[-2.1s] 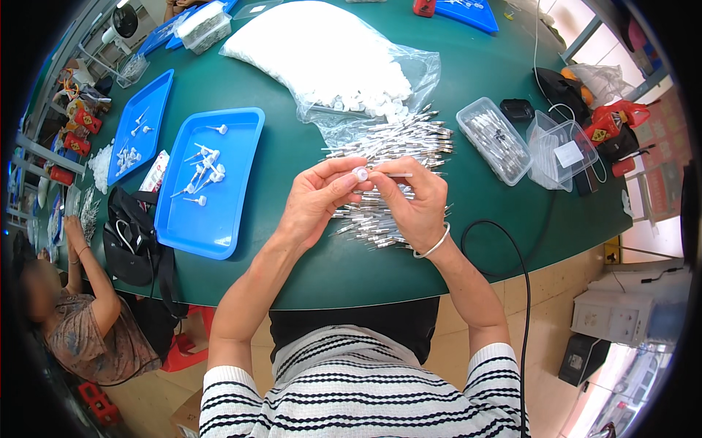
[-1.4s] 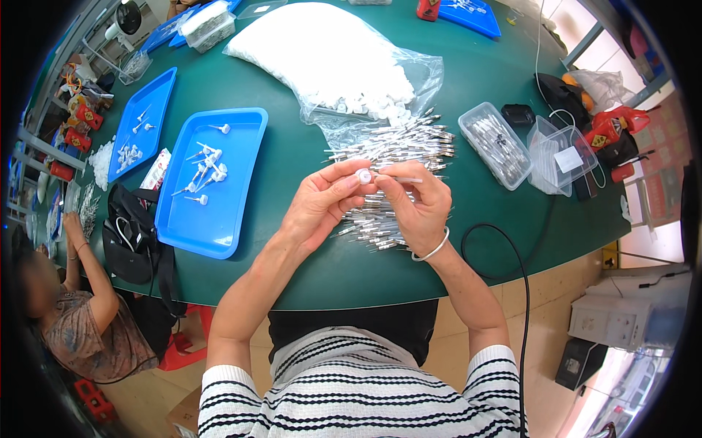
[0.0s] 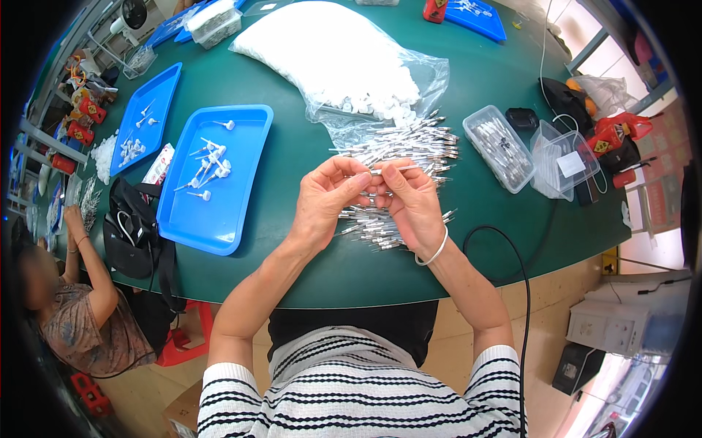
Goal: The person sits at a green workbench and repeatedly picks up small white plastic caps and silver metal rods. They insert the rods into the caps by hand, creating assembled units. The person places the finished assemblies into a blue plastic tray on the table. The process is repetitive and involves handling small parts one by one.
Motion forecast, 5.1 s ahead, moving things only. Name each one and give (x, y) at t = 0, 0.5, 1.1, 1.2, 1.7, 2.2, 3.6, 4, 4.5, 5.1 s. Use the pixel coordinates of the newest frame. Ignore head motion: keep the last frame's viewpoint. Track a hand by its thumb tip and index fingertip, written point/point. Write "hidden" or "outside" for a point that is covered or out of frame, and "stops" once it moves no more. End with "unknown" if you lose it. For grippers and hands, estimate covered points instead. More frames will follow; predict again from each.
left hand: (364, 177)/(365, 170) (362, 174)/(364, 170) (361, 174)/(363, 168) (361, 174)/(363, 168) (358, 174)/(359, 168) (353, 169)/(355, 166) stops
right hand: (393, 169)/(384, 170) (395, 168)/(383, 169) (397, 168)/(383, 168) (396, 168)/(382, 168) (392, 174)/(380, 169) (390, 176)/(380, 170) (386, 176)/(385, 171) (384, 177)/(384, 172) (381, 179)/(384, 173) (379, 180)/(383, 174)

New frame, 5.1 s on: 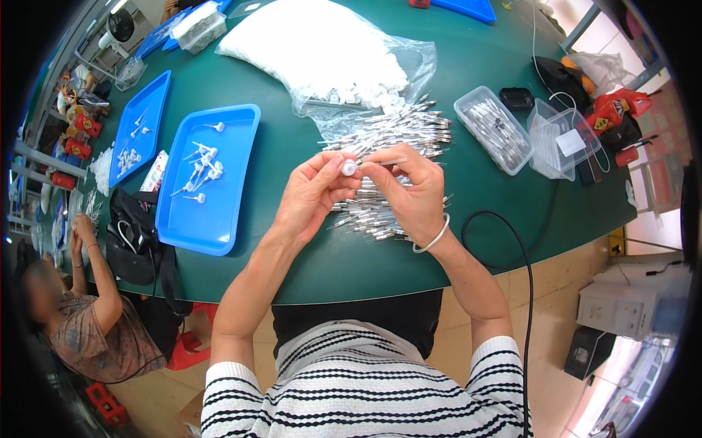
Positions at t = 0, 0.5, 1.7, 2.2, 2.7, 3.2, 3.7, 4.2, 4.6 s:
silver metal rod: (383, 163) (380, 163) (378, 165) (377, 165) (374, 166) (360, 169) (362, 170) (362, 174) (358, 176)
left hand: (336, 157)/(352, 158) (336, 157)/(352, 160) (336, 157)/(351, 163) (336, 158)/(351, 164) (338, 160)/(351, 164) (347, 169)/(347, 150) (348, 174)/(351, 156) (347, 177)/(351, 161) (348, 180)/(352, 163)

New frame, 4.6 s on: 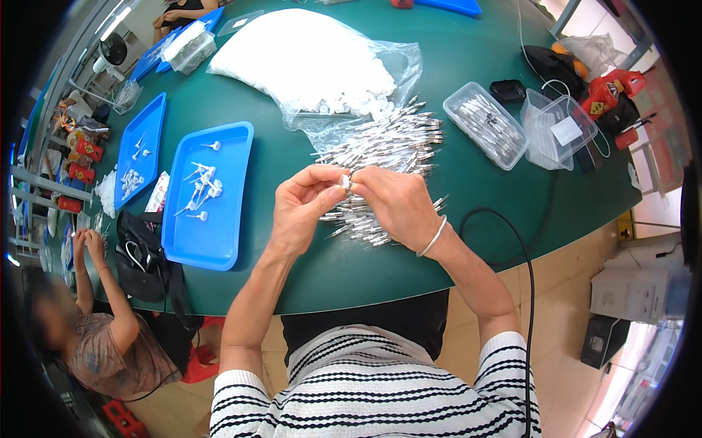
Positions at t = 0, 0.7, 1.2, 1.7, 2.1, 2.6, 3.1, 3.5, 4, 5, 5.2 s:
white plastic cap: (346, 182) (357, 192) (352, 182) (350, 177) (352, 185) (349, 187) (350, 192) (353, 189) (354, 187) (357, 185) (289, 169)
silver metal rod: (351, 185) (348, 190) (343, 182) (333, 184) (332, 185) (332, 186) hidden hidden hidden hidden hidden
left hand: (340, 191)/(343, 173) (347, 201)/(349, 184) (342, 191)/(346, 172) (338, 184)/(332, 179) (339, 184)/(338, 185) (335, 184)/(334, 185) (332, 181)/(336, 185) (334, 180)/(340, 187) (340, 184)/(334, 187) (342, 184)/(349, 183) (275, 163)/(280, 163)
right hand: (358, 187)/(361, 185) (358, 196)/(354, 195) (357, 188)/(355, 185) (357, 186)/(358, 178) (357, 190)/(355, 183) (358, 191)/(355, 181) (356, 195)/(352, 183) (358, 192)/(355, 182) (359, 188)/(357, 180) (362, 192)/(359, 178) (382, 163)/(381, 136)

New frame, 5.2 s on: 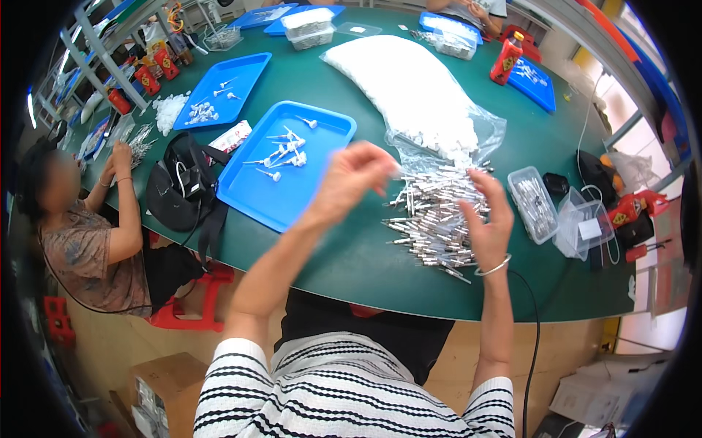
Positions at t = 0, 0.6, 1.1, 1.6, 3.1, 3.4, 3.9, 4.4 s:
white plastic cap: (396, 172) (336, 146) (301, 133) stops
silver metal rod: (455, 274) (461, 274) (451, 276) (439, 300) (449, 305) (449, 305) (446, 303) (446, 288)
left hand: (388, 161)/(389, 164) (333, 125)/(331, 118) (443, 161)/(442, 158) (457, 163)/(454, 158) (420, 193)/(426, 186) (386, 322)/(397, 321) (358, 333)/(361, 329) (369, 315)/(371, 309)
right hand: (464, 200)/(474, 179) (464, 282)/(469, 279) (455, 283)/(459, 283) (445, 288)/(444, 278) (468, 197)/(461, 187) (473, 203)/(474, 189) (456, 306)/(458, 296) (458, 290)/(456, 281)

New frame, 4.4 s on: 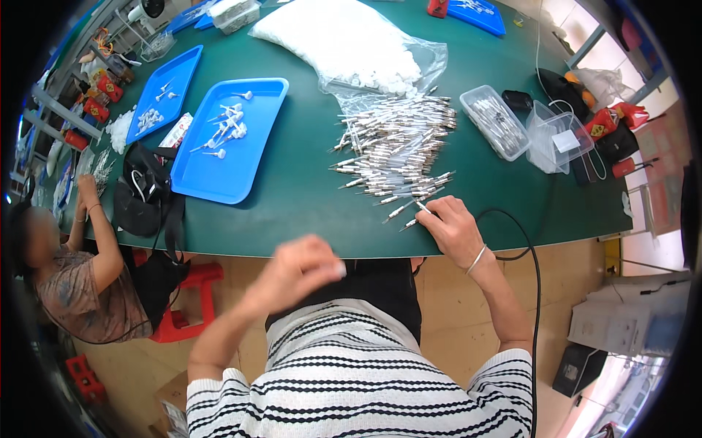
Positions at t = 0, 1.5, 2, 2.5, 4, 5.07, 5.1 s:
white plastic cap: (341, 268) (373, 142) (369, 144) (367, 141) (357, 149) (367, 145) (367, 145)
silver metal rod: (423, 208) (401, 127) (400, 129) (396, 133) (390, 142) (397, 133) (397, 133)
silver metal rod: (414, 222) (405, 184) stops
left hand: (338, 269)/(338, 262) (372, 148)/(376, 135) (373, 145)/(373, 139) (367, 138)/(367, 138) (358, 138)/(358, 141) (359, 138)/(368, 135) (359, 138)/(368, 135)
right hand: (431, 224)/(424, 214) (401, 131)/(391, 125) (397, 130)/(390, 129) (386, 138)/(381, 128) (380, 148)/(376, 139) (386, 138)/(386, 134) (385, 139)/(385, 136)

